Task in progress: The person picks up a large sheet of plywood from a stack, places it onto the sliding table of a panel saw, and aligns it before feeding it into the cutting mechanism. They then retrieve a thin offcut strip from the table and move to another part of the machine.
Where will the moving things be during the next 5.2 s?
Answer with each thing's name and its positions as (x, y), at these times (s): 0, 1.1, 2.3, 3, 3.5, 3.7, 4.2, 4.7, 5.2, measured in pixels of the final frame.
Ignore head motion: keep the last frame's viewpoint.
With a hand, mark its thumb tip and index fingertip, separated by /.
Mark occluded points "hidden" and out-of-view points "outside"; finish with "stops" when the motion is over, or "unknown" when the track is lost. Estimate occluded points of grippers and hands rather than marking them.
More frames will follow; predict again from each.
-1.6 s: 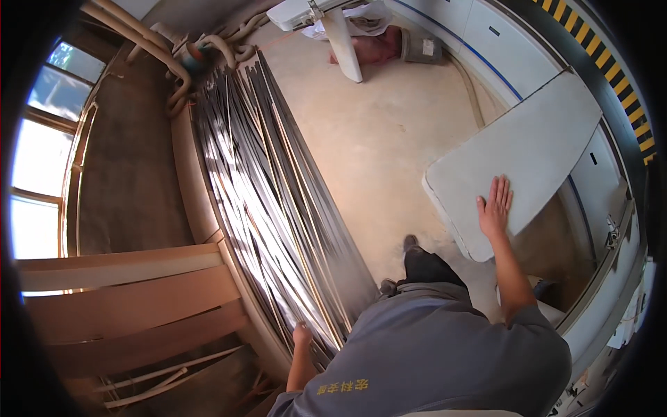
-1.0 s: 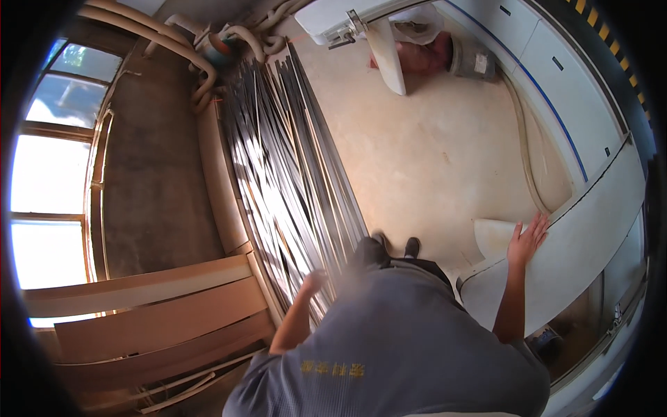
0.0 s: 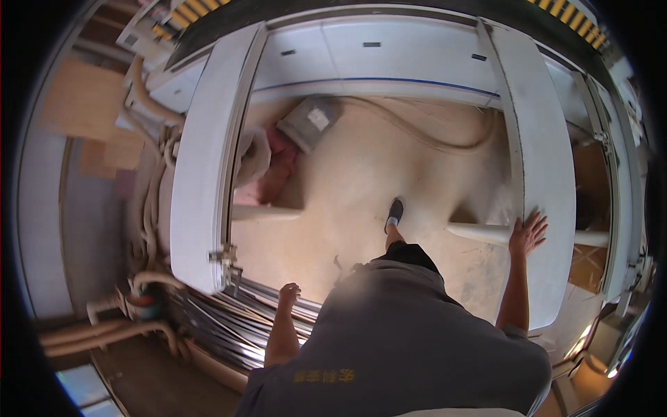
left hand: (298, 285)/(298, 283) (324, 41)/(315, 29) (330, 16)/(315, 18) stops

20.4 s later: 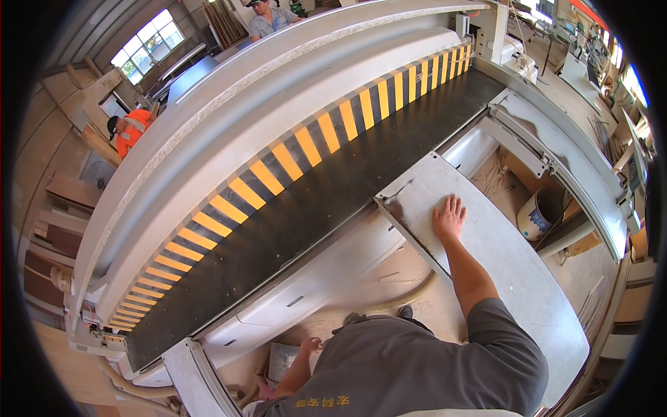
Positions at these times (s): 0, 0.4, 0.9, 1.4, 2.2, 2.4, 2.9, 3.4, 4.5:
left hand: (321, 339)/(324, 341) (321, 339)/(323, 340) (321, 337)/(322, 339) (330, 326)/(329, 331) (330, 322)/(329, 328) (330, 323)/(329, 328) (329, 324)/(329, 330) (326, 307)/(328, 309) (326, 332)/(323, 331)

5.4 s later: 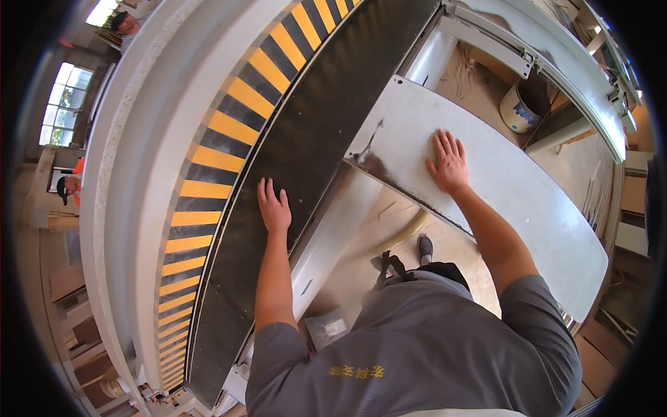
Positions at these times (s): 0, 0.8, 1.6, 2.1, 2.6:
long thin plywood offcut strip: (246, 170) (384, 226) (536, 401) outside hidden
left hand: (283, 190)/(270, 179) (353, 294)/(349, 290) unknown
right hand: (431, 159)/(440, 133) (416, 170)/(421, 140) (419, 318)/(404, 319) (455, 350)/(440, 356) (391, 251)/(385, 256)

